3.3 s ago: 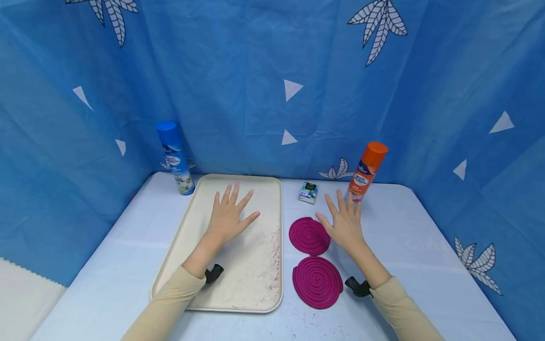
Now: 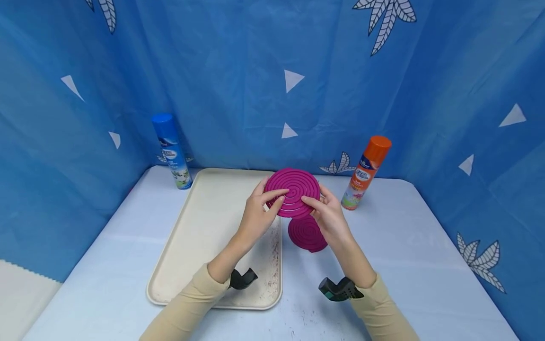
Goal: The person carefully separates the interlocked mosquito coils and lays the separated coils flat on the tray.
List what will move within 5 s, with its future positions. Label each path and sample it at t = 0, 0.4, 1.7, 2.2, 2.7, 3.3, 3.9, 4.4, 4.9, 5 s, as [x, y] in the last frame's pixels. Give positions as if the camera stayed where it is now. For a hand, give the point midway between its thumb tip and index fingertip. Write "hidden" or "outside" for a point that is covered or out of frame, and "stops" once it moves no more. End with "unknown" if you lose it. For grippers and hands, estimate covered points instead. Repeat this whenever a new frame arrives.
magenta spiral mosquito coil: [292, 192] [290, 191] [290, 195] [287, 194] [277, 203] [275, 213] [276, 208] [276, 197] [274, 192] [274, 191]
magenta spiral mosquito coil: [293, 192] [293, 189] [298, 190] [302, 187] [308, 194] [313, 199] [311, 192] [309, 189] [305, 188] [304, 188]
left hand: [284, 195] [289, 195] [292, 199] [274, 187] [264, 184] [266, 193] [265, 190] [259, 182] [254, 178] [255, 178]
right hand: [307, 188] [308, 185] [299, 192] [304, 191] [314, 187] [323, 185] [327, 184] [322, 185] [319, 188] [319, 190]

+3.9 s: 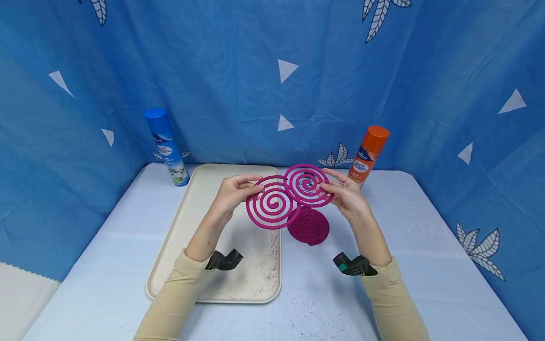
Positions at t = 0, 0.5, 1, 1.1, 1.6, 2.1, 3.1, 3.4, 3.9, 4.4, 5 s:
magenta spiral mosquito coil: [272, 202] [273, 190] [270, 185] [271, 184] [273, 183] [263, 187] [227, 175] [215, 183] [216, 188] stops
magenta spiral mosquito coil: [308, 185] [307, 181] [303, 181] [302, 181] [298, 183] [307, 187] [303, 187] [296, 190] [283, 193] [259, 184] [251, 184]
left hand: [260, 183] [255, 175] [250, 171] [250, 171] [252, 171] [245, 167] [206, 166] [195, 178] [193, 184] [195, 180] [197, 178]
right hand: [324, 175] [319, 177] [316, 180] [315, 182] [311, 183] [322, 175] [323, 176] [319, 180] [304, 186] [276, 181] [267, 181]

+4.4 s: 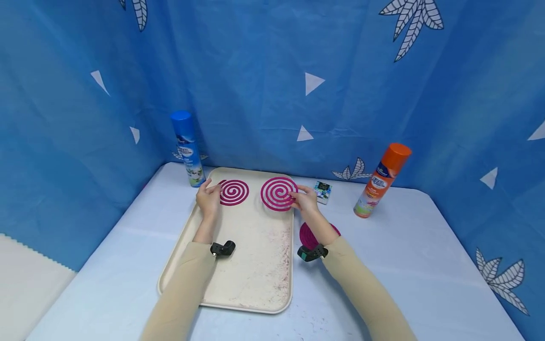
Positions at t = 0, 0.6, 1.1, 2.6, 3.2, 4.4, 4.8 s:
magenta spiral mosquito coil: [316, 235] [316, 235] [316, 235] [317, 219] [308, 200] stops
magenta spiral mosquito coil: [317, 235] [317, 235] [317, 235] [319, 219] [310, 201] [314, 203] [313, 205]
left hand: [212, 182] [215, 181] [230, 180] [300, 210] [289, 194] stops
right hand: [292, 189] [282, 189] [291, 190] [335, 215] [326, 198] [335, 194] [335, 195]

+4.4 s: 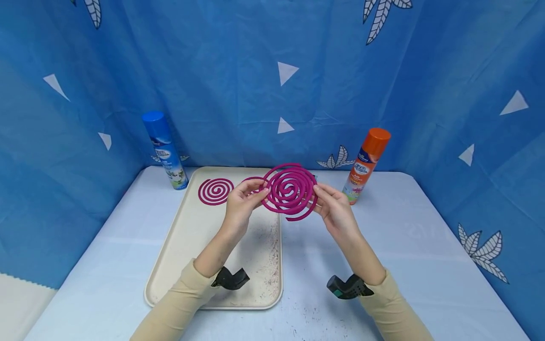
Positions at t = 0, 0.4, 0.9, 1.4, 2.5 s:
magenta spiral mosquito coil: [287, 188] [288, 190] [281, 186] [263, 179] [215, 222]
left hand: [266, 187] [267, 186] [259, 182] [243, 173] [199, 212]
right hand: [314, 184] [315, 185] [317, 182] [324, 178] [314, 187]

